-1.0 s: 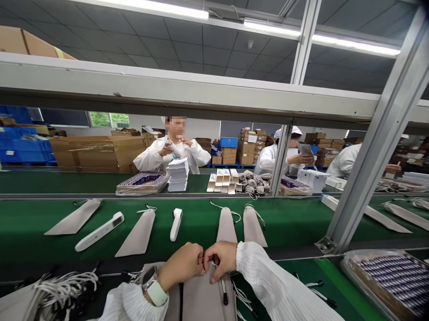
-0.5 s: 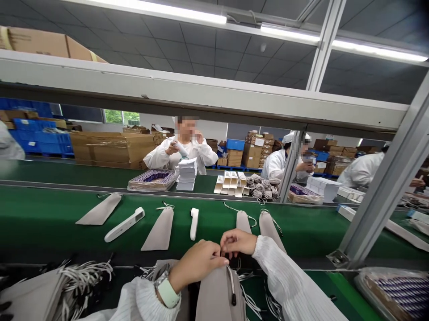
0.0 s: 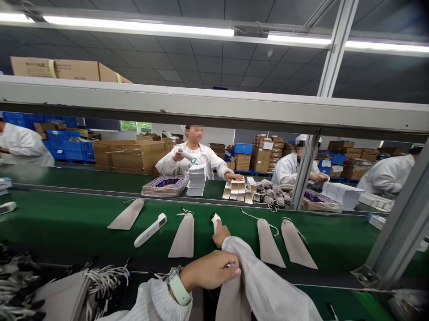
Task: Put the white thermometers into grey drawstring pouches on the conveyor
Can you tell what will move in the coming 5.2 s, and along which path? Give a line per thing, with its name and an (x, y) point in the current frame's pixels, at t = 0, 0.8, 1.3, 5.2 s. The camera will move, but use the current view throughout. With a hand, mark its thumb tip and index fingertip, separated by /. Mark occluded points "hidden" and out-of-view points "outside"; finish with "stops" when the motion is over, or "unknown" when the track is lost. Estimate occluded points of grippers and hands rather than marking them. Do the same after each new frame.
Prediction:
grey drawstring pouch: (231, 299) (239, 288) (228, 293) (253, 299)
white thermometer: (217, 226) (251, 236) hidden hidden
left hand: (242, 270)/(235, 279) (240, 242)/(239, 250) (232, 237)/(233, 240) (254, 278)/(241, 299)
right hand: (211, 239)/(215, 223) (239, 234)/(239, 233) (240, 228)/(232, 227) unknown

